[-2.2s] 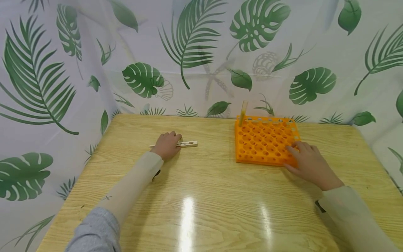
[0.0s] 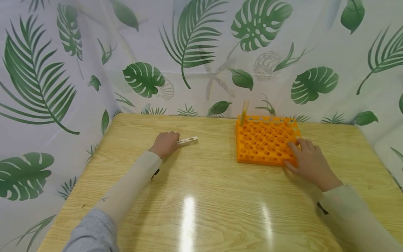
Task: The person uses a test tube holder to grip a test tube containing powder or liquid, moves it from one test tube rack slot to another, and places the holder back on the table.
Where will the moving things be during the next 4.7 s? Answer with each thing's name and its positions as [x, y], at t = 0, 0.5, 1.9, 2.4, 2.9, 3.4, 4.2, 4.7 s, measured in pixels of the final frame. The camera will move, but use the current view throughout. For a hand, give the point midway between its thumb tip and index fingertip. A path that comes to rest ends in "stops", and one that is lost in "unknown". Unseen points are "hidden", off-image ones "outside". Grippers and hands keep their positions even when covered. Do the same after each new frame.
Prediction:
wooden test tube holder clamp: [180, 143] [185, 140] [189, 138] [190, 137] [187, 136] [186, 136] [189, 137] [190, 137]
left hand: [187, 141] [191, 140] [196, 139] [196, 138] [192, 141] [190, 140] [193, 142] [193, 142]
right hand: [286, 151] [284, 156] [291, 155] [293, 156] stops

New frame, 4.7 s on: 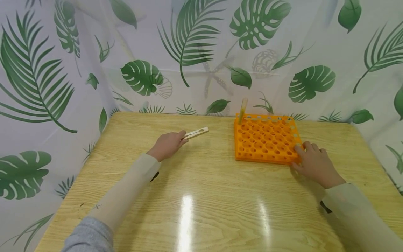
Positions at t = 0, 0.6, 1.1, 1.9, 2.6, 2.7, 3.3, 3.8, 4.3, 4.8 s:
wooden test tube holder clamp: [188, 135] [188, 135] [188, 136] [189, 135] [188, 134] [188, 134] [188, 134] [189, 132] [195, 129] [200, 127]
left hand: [192, 141] [191, 139] [191, 140] [192, 140] [192, 139] [191, 139] [191, 138] [192, 137] [197, 134] [202, 131]

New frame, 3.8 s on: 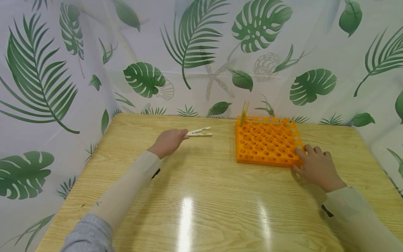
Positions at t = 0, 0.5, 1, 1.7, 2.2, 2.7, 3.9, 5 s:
wooden test tube holder clamp: [190, 134] [196, 131] [202, 128] [209, 120] [214, 113] [222, 108] [232, 95] [232, 103]
left hand: [193, 138] [198, 135] [203, 133] [209, 126] [216, 119] [222, 116] [231, 104] [233, 110]

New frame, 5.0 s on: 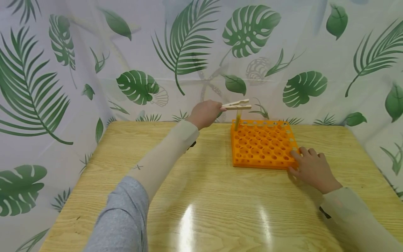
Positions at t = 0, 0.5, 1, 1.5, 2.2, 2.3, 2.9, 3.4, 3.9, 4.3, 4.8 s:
wooden test tube holder clamp: [226, 107] [226, 108] [225, 110] [226, 115] [225, 120] [225, 121] [224, 124] stops
left hand: [227, 114] [226, 115] [227, 117] [226, 122] [226, 127] [226, 127] [225, 129] stops

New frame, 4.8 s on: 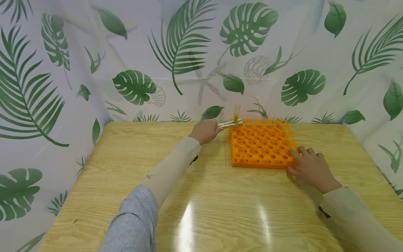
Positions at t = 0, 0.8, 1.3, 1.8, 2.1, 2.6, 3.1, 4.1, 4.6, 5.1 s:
wooden test tube holder clamp: [222, 125] [223, 123] [223, 119] [224, 116] [224, 115] [225, 114] [229, 118] [234, 131] [236, 136] [236, 139]
test tube with yellow liquid: [236, 118] [236, 117] [237, 113] [239, 110] [240, 108] [241, 108] [246, 111] [252, 125] [254, 131] [254, 133]
left hand: [223, 131] [223, 130] [224, 126] [224, 124] [225, 122] [225, 122] [227, 125] [233, 138] [234, 142] [234, 145]

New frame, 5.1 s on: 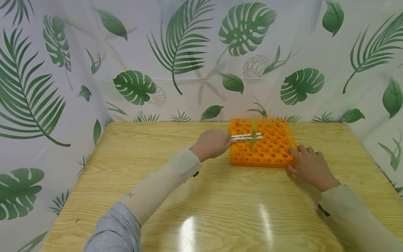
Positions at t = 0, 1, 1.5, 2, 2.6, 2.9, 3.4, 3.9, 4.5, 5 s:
wooden test tube holder clamp: [236, 138] [234, 143] [235, 145] [235, 147] [235, 148] [234, 148] [234, 149] [233, 149] [233, 148] [234, 146]
test tube with yellow liquid: [253, 132] [251, 138] [251, 141] stops
left hand: [234, 144] [233, 148] [234, 150] [234, 152] [233, 152] [233, 153] [233, 153] [232, 153] [232, 152] [232, 150]

